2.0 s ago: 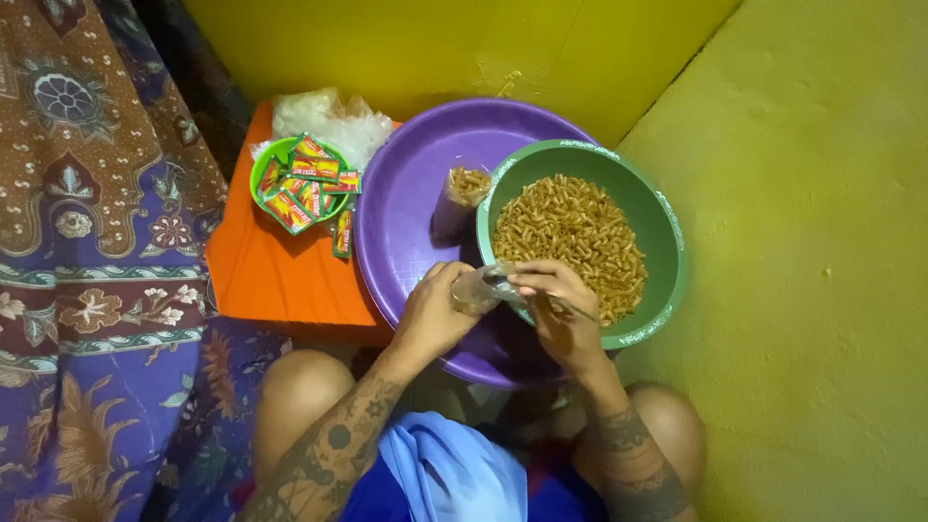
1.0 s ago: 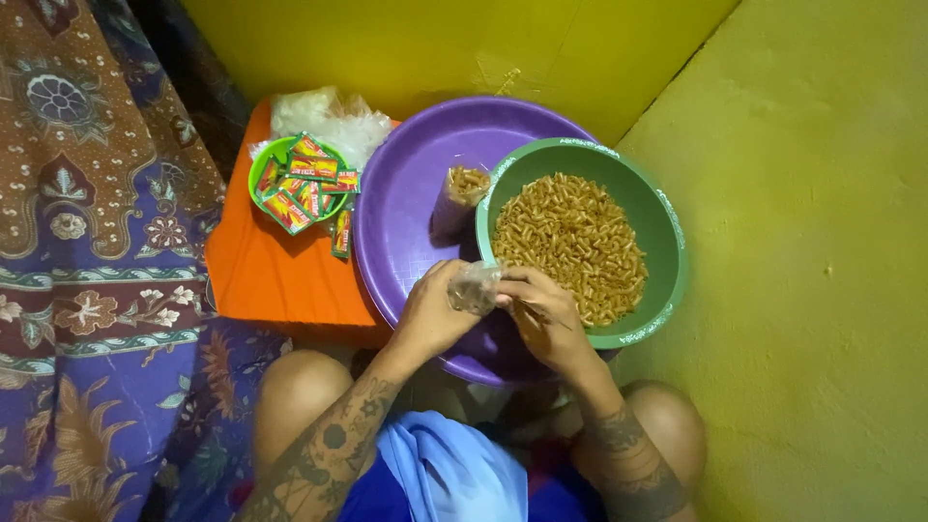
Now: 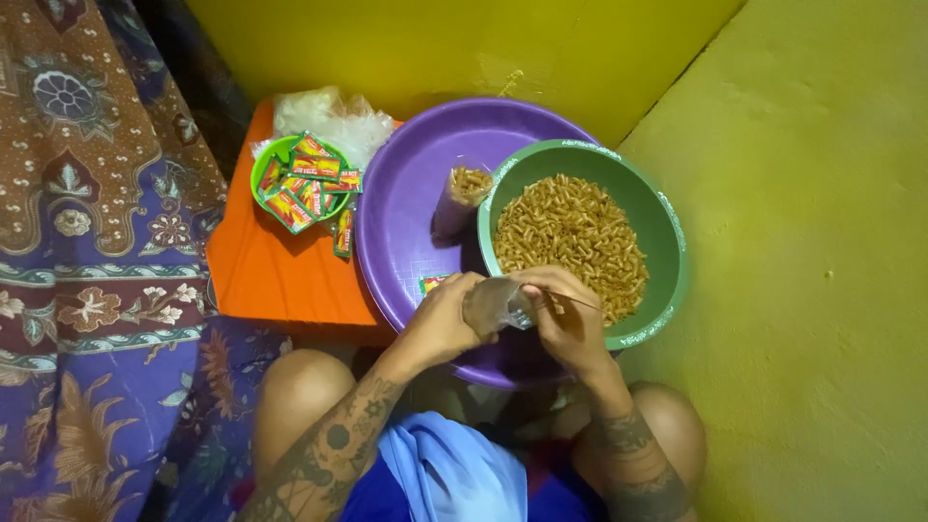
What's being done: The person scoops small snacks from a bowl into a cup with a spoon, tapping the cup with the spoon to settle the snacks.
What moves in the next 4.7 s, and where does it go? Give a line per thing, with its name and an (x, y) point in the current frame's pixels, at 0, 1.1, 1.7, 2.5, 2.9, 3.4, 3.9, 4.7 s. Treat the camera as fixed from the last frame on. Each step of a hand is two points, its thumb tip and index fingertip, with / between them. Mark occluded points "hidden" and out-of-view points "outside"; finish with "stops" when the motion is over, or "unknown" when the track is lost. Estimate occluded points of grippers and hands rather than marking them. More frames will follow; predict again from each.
clear plastic snack cup: (493, 304) (349, 201) (466, 242) (485, 257) (474, 261) (498, 291) (478, 292) (484, 293)
metal spoon: (554, 296) (628, 248) (593, 256) (603, 248) (623, 241) (564, 264) (517, 309) (529, 301)
left hand: (490, 337)/(490, 294) (412, 244)/(399, 205) (479, 274)/(459, 235) (485, 288)/(469, 258) (490, 304)/(473, 280) (497, 337)/(486, 306) (494, 323)/(481, 290) (484, 327)/(484, 287)
right hand: (523, 284)/(514, 282) (635, 240)/(614, 239) (587, 259)/(575, 259) (600, 248)/(589, 239) (621, 237)/(614, 223) (552, 260)/(542, 254) (494, 296)/(485, 292) (503, 286)/(491, 283)

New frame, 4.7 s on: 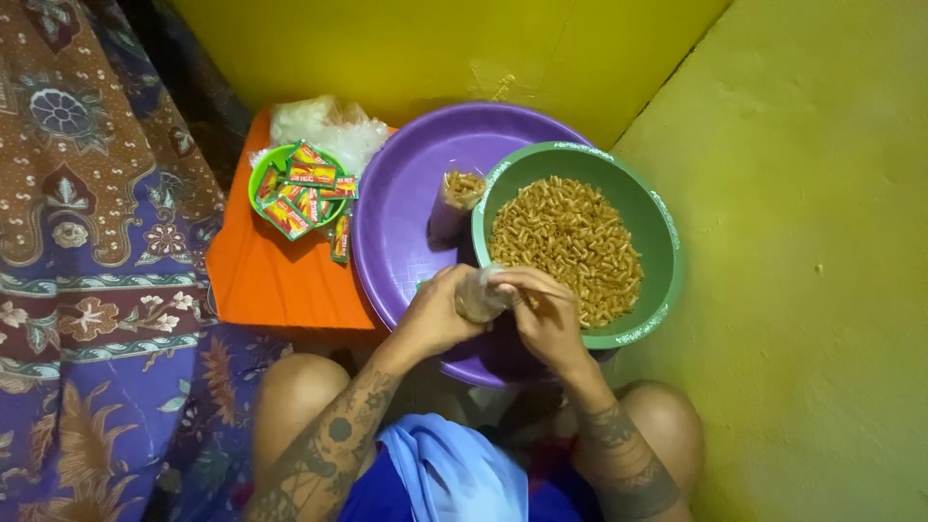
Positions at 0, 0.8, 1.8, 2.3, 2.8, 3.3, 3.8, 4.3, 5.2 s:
left hand: (482, 326)/(481, 287) (475, 304)/(472, 275) (497, 336)/(492, 292) (477, 311)/(471, 264) (478, 305)/(466, 263) (480, 308)/(470, 262) (486, 310)/(472, 265) stops
right hand: (499, 286)/(487, 283) (508, 281)/(494, 278) (488, 298)/(477, 297) (486, 292)/(471, 290) (509, 281)/(498, 275) (501, 286)/(490, 281) (482, 294)/(478, 291) (483, 299)/(476, 299) (503, 287)/(499, 282)

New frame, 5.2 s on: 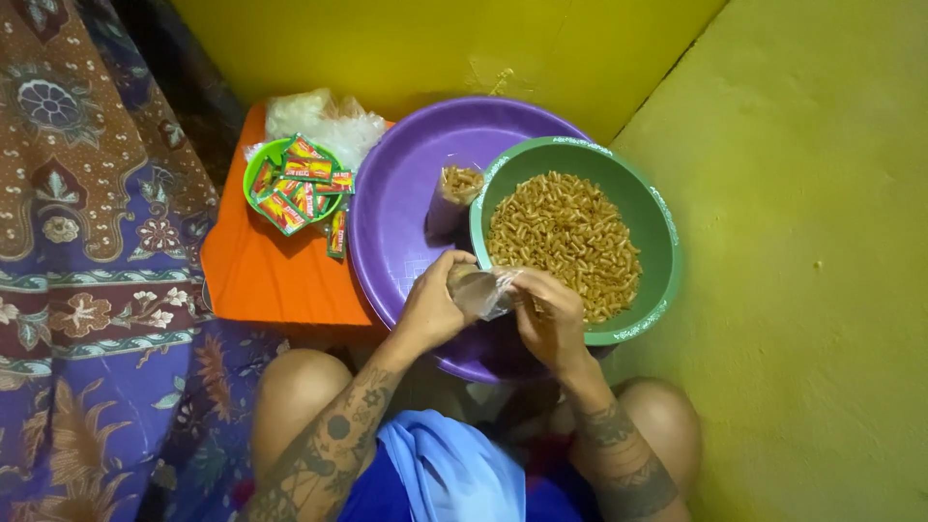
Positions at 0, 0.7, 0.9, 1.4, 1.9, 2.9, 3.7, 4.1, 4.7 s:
left hand: (484, 315)/(475, 263) (479, 323)/(481, 272) (473, 315)/(477, 273) (474, 311)/(468, 266) (479, 325)/(484, 286) (492, 346)/(488, 311) (477, 320)/(472, 287) (473, 318)/(467, 286) (482, 323)/(478, 289)
right hand: (503, 285)/(498, 281) (504, 286)/(503, 282) (509, 281)/(500, 278) (488, 293)/(484, 288) (486, 299)/(475, 292) (505, 286)/(502, 285) (509, 290)/(499, 283) (501, 288)/(490, 278) (497, 292)/(490, 285)

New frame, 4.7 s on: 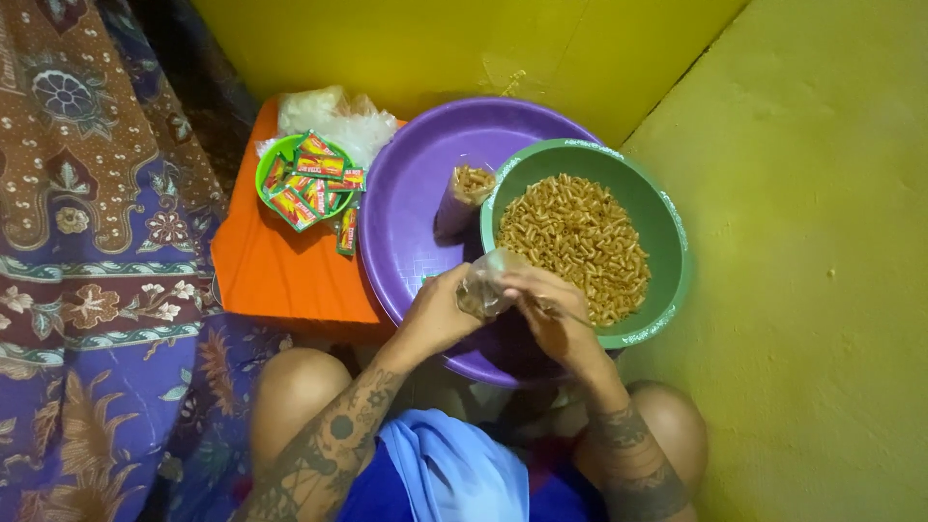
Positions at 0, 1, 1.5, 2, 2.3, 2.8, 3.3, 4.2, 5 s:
clear plastic snack cup: (489, 286) (480, 298) (486, 286) (485, 287) (480, 295) (468, 265) (322, 187) (461, 257) (489, 296)
metal spoon: (542, 302) (525, 311) (542, 291) (536, 291) (521, 310) (575, 256) (620, 250) (596, 244) (588, 248)
left hand: (486, 322)/(483, 288) (493, 325)/(484, 296) (496, 326)/(487, 290) (485, 320)/(481, 290) (485, 318)/(481, 295) (469, 297)/(459, 266) (377, 219)/(340, 201) (485, 310)/(467, 276) (490, 342)/(482, 317)
right hand: (503, 291)/(495, 284) (490, 306)/(481, 302) (517, 283)/(504, 278) (512, 283)/(499, 279) (488, 305)/(480, 301) (575, 256)/(570, 239) (613, 250)/(609, 250) (599, 237)/(583, 242) (585, 244)/(574, 239)

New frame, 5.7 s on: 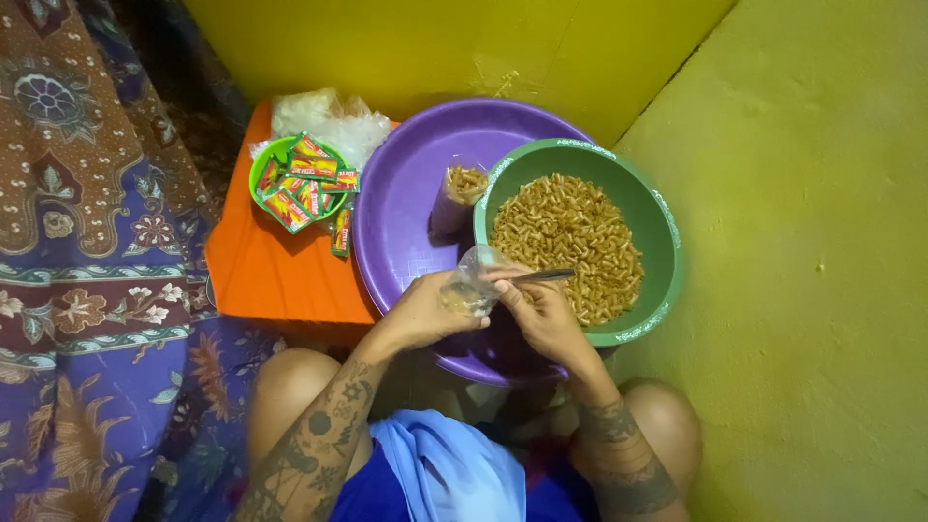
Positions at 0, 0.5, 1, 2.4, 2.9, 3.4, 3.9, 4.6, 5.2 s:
left hand: (486, 331)/(476, 295) (477, 324)/(470, 290) (472, 321)/(468, 292) (465, 311)/(459, 281) (463, 308)/(457, 275) (459, 297)/(454, 269) (459, 298)/(451, 270) (465, 304)/(454, 272) (465, 308)/(455, 271)
right hand: (497, 287)/(480, 284) (490, 290)/(478, 286) (487, 290)/(473, 285) (488, 291)/(484, 287) (521, 276)/(514, 272) (527, 275)/(519, 267) (535, 273)/(527, 267) (524, 273)/(515, 266) (525, 273)/(519, 267)

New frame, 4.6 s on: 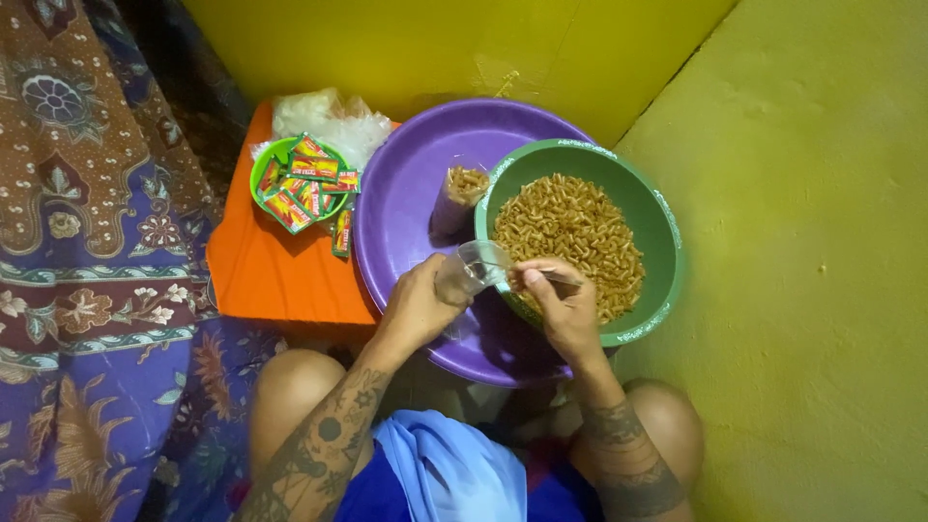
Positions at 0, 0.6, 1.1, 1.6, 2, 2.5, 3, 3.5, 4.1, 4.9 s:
metal spoon: (526, 273) (530, 274) (525, 275) (514, 278) (516, 278) (512, 281) (512, 280) (520, 277) (510, 283) (530, 274)
right hand: (525, 273)/(517, 266) (527, 273)/(521, 267) (525, 276)/(517, 273) (511, 281)/(502, 277) (517, 279)/(508, 275) (507, 284)/(500, 283) (506, 283)/(500, 280) (515, 280)/(508, 276) (499, 286)/(493, 283) (529, 272)/(519, 269)

